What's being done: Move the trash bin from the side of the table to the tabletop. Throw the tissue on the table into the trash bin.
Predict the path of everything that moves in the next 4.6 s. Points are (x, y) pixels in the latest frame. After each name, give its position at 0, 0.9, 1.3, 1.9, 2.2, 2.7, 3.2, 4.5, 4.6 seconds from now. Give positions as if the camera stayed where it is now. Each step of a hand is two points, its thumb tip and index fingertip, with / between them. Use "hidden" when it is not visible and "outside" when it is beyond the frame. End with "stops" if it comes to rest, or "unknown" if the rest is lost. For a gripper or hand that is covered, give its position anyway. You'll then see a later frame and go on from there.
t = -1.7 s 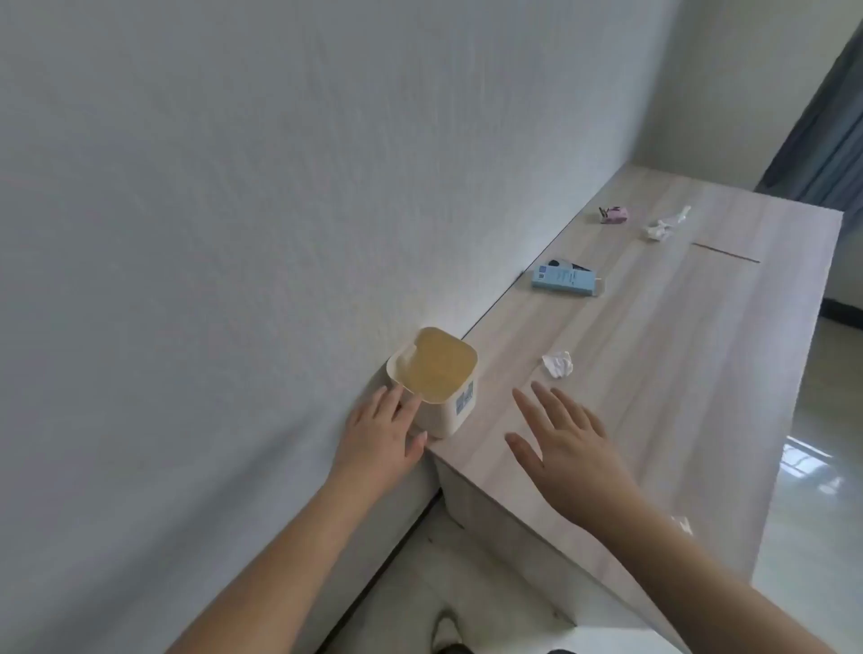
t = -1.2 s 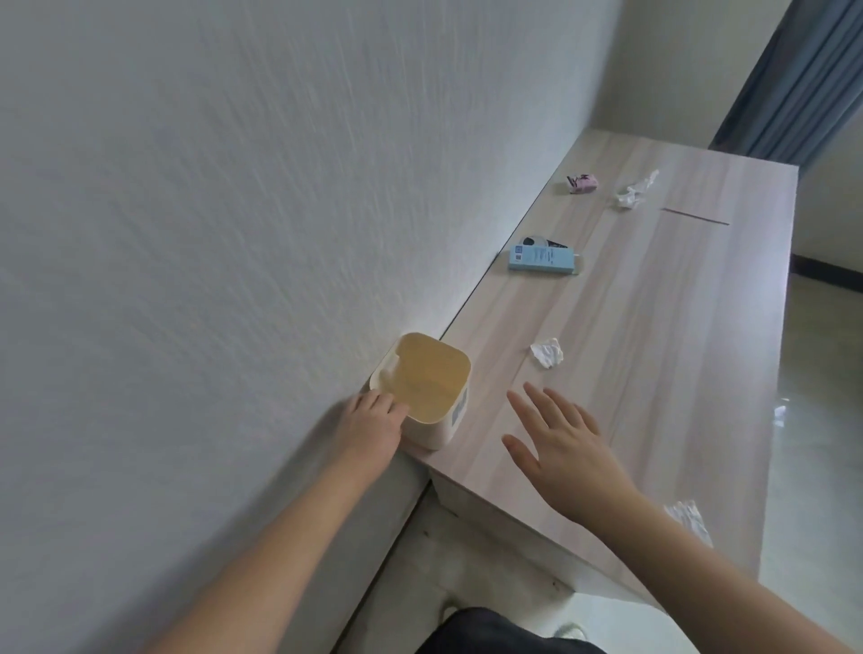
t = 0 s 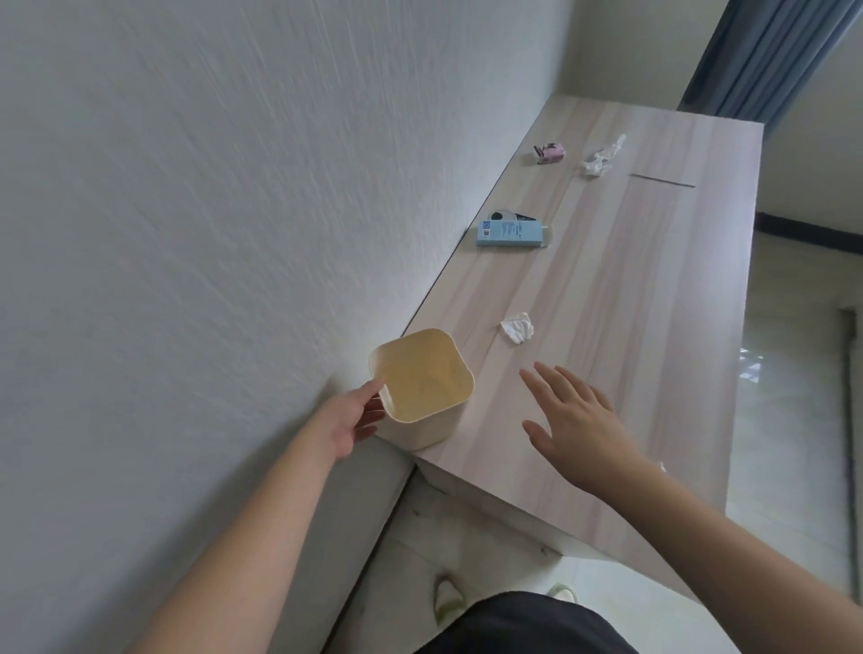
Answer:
small cream trash bin: (422, 386) (579, 425) (620, 465) (571, 501) (560, 519) (632, 537) (718, 516) (800, 397) (766, 384)
small crumpled white tissue: (661, 467) (661, 467) (661, 467) (673, 485) (680, 494) (677, 506) hidden hidden hidden
left hand: (386, 380)/(388, 394) (539, 411)/(535, 422) (575, 461)/(582, 474) (529, 510)/(534, 519) (517, 529)/(521, 538) (596, 537)/(581, 538) (695, 518)/(676, 523) (765, 415)/(770, 423) (733, 402)/(736, 409)
right hand: (522, 415)/(525, 363) (667, 489)/(673, 451) (664, 502)/(646, 463) (679, 513)/(662, 505) (669, 491)/(669, 492) (701, 519)/(670, 493) (775, 534)/(751, 503) outside (854, 373)/(818, 324)

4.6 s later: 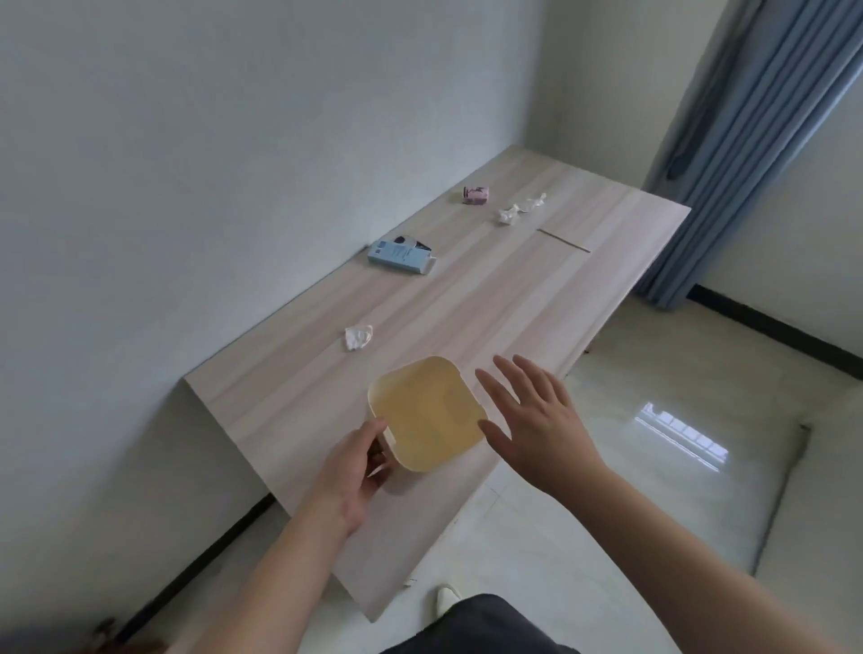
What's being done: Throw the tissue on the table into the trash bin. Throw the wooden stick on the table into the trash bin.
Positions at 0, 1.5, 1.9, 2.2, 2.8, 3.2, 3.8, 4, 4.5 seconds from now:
small cream trash bin: (426, 415) (335, 353) (325, 366) (337, 359) (378, 348) (408, 360) (481, 327) (508, 291) (563, 238)
crumpled white tissue wad: (357, 337) (357, 337) (366, 349) (385, 325) (403, 281) hidden hidden hidden hidden
left hand: (389, 422)/(391, 429) (306, 371)/(308, 392) (295, 390)/(299, 401) (308, 384)/(312, 394) (348, 366)/(352, 374) (371, 376)/(375, 390) (444, 335)/(440, 356) (477, 290)/(467, 309) (531, 245)/(541, 245)
right hand: (481, 421)/(483, 373) (369, 341)/(347, 324) (369, 345)/(364, 343) (380, 326)/(382, 327) (400, 282)/(402, 282) (431, 327)/(425, 323) (536, 284)/(524, 285) (575, 251)/(564, 252) (610, 200)/(601, 201)

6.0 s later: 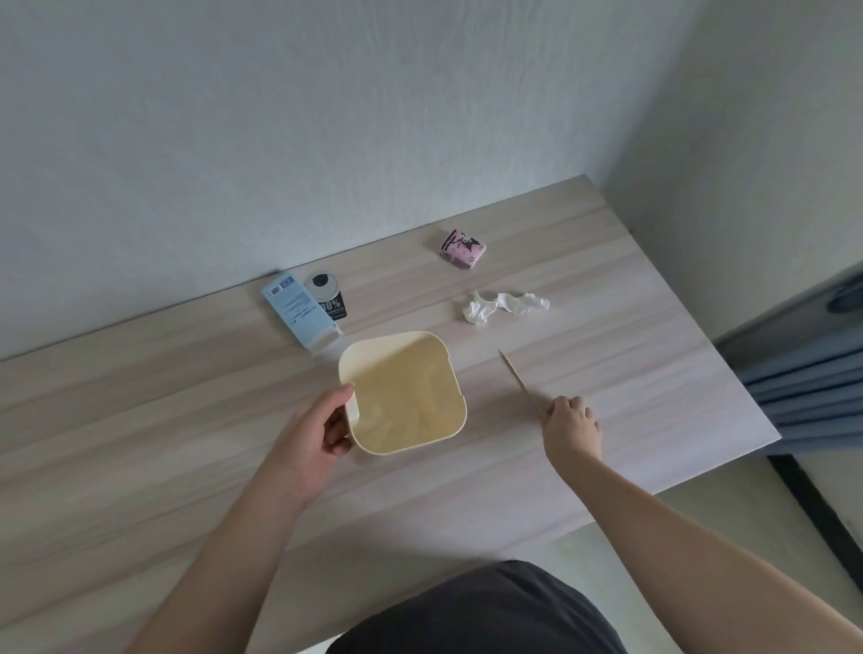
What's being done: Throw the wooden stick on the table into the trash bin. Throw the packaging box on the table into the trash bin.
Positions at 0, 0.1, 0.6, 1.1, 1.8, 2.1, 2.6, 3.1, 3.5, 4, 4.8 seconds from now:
small cream trash bin: (402, 392) (405, 389) (396, 384) (368, 390) (315, 413) (259, 424) (228, 413) (202, 414) (210, 425) (238, 434) (337, 480)
thin wooden stick: (520, 382) (515, 389) (487, 340) (405, 380) (353, 424) (302, 429) (259, 422) (237, 421) (248, 433) (261, 456) hidden
light blue packaging box: (301, 313) (301, 313) (301, 313) (301, 313) (301, 313) (301, 313) (301, 313) (307, 307) (336, 315) (289, 345) (359, 468)
left hand: (353, 392)/(354, 397) (358, 390)/(357, 394) (347, 387)/(340, 402) (318, 398)/(307, 417) (262, 429)/(254, 455) (205, 448)/(197, 471) (174, 433)/(166, 454) (146, 434)/(139, 455) (154, 444)/(151, 463) (190, 445)/(183, 461) (280, 478)/(284, 489)
right hand: (549, 411)/(556, 410) (554, 412)/(556, 406) (523, 367)/(512, 366) (445, 371)/(432, 363) (389, 349)/(383, 348) (347, 350)/(339, 347) (325, 352)/(323, 338) (336, 329)/(335, 339) (360, 319)/(356, 318) (316, 346)/(296, 338) (374, 462)/(365, 448)

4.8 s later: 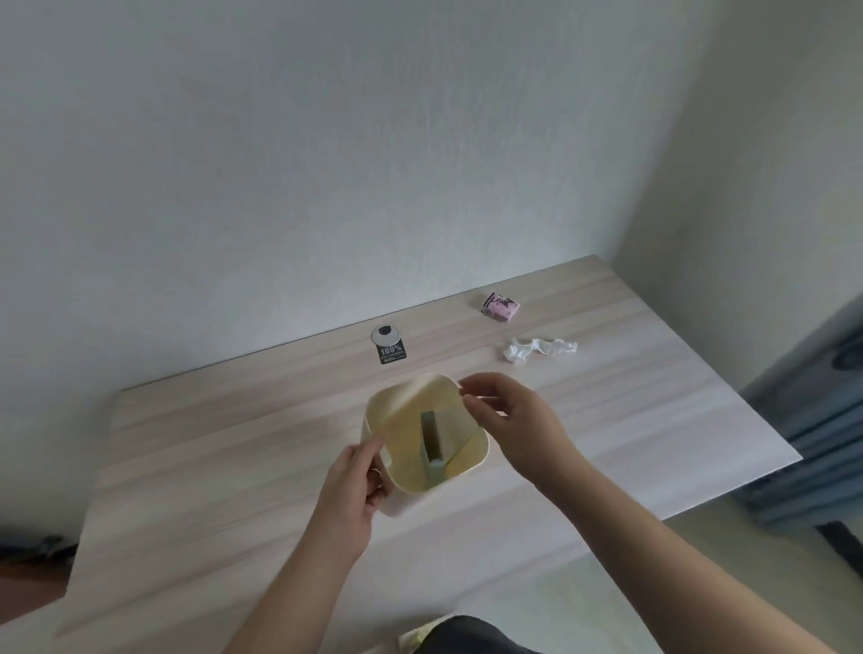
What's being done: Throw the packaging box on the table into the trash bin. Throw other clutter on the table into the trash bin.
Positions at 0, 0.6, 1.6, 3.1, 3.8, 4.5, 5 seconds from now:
small cream trash bin: (425, 441) (512, 458) (534, 362) (527, 367) (468, 367) (468, 341) (474, 340)
light blue packaging box: (434, 448) (537, 457) (549, 372) (540, 374) (490, 369) (484, 343) (492, 343)
long twisted white tissue: (537, 349) (537, 349) (537, 349) (561, 308) (521, 330) (510, 353) (523, 314)
left hand: (384, 435)/(384, 448) (471, 452)/(472, 460) (500, 363)/(498, 377) (495, 369)/(494, 381) (432, 373)/(430, 386) (438, 345)/(432, 363) (444, 344)/(438, 362)
right hand: (467, 399)/(460, 388) (596, 395)/(584, 388) (571, 349)/(564, 328) (567, 311)/(546, 309) (539, 329)/(527, 313) (513, 363)/(504, 348) (525, 320)/(523, 314)

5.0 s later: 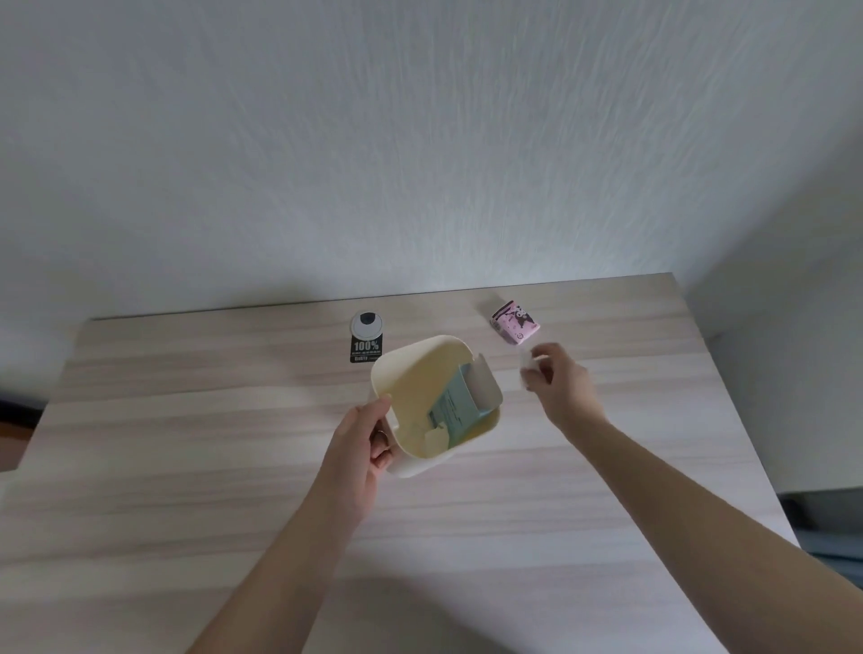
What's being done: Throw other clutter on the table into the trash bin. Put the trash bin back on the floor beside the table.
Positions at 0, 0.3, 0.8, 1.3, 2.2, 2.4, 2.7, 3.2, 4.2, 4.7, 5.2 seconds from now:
small cream trash bin: (433, 403) (455, 401) (447, 385) (427, 362) (415, 395) (399, 411) (383, 438) (387, 473) outside outside outside
light blue packaging box: (465, 401) (481, 405) (475, 388) (457, 359) (441, 394) (428, 409) (414, 437) (413, 485) outside outside outside
long twisted white tissue: (527, 361) (526, 322) hidden hidden hidden hidden hidden hidden hidden hidden hidden
small pink packet: (515, 322) (515, 322) (515, 322) (508, 321) (497, 392) (497, 416) (521, 457) (370, 502) outside outside outside
left hand: (388, 403)/(376, 421) (415, 396)/(403, 415) (403, 384)/(394, 400) (385, 363)/(374, 384) (370, 399)/(362, 416) (352, 416)/(342, 433) (334, 442)/(327, 456) (343, 468)/(330, 484) outside/(365, 646) outside outside
right hand: (527, 371)/(528, 361) (511, 331)/(519, 322) (541, 316)/(531, 313) (501, 349)/(504, 315) (489, 411)/(492, 369) (489, 437)/(501, 397) (509, 452)/(534, 446) (400, 494)/(409, 452) (500, 628)/(470, 627) outside outside

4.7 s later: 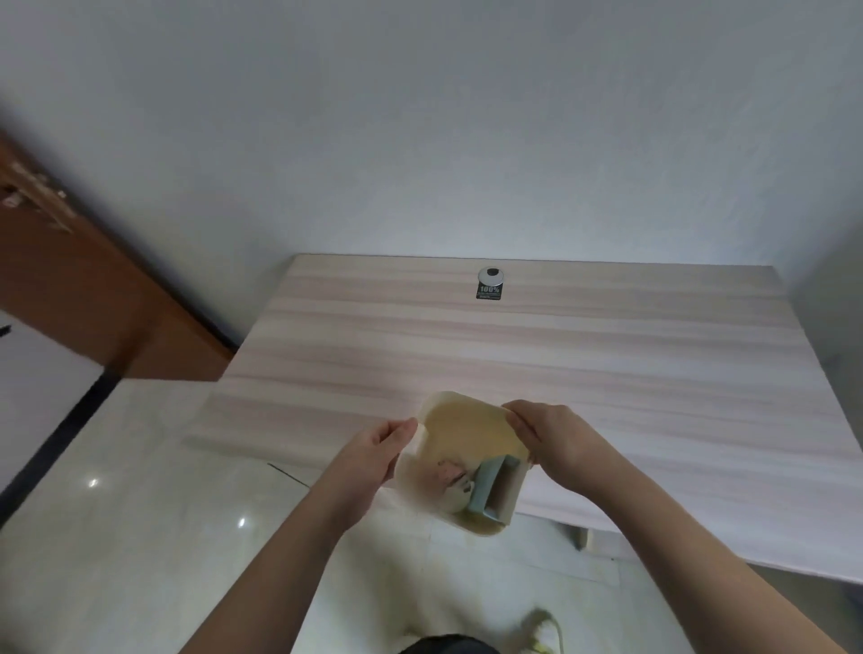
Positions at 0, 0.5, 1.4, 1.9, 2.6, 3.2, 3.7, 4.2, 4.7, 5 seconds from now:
small cream trash bin: (462, 461) (266, 489) (75, 493) (75, 420) outside (45, 312) (138, 260) (210, 243) (254, 229) (270, 229)
light blue packaging box: (494, 488) (283, 532) (72, 524) (70, 442) outside (37, 326) (129, 272) (201, 251) (246, 238) (262, 238)
small pink packet: (448, 476) (242, 512) (72, 510) (58, 439) hidden hidden (125, 261) (202, 239) (246, 228) (262, 229)
left hand: (414, 418)/(427, 432) (183, 524)/(206, 483) outside/(35, 490) (11, 438)/(24, 418) outside (21, 306)/(35, 298) (118, 249)/(136, 245) (199, 230)/(214, 229) (237, 221)/(247, 223) (252, 222)/(266, 225)
right hand: (508, 409)/(508, 434) (335, 460)/(333, 474) (131, 441)/(104, 451) (136, 388)/(107, 387) (28, 345)/(22, 342) (62, 305)/(69, 299) (156, 261)/(156, 252) (224, 249)/(227, 239) (268, 234)/(267, 236) (289, 230)/(283, 236)

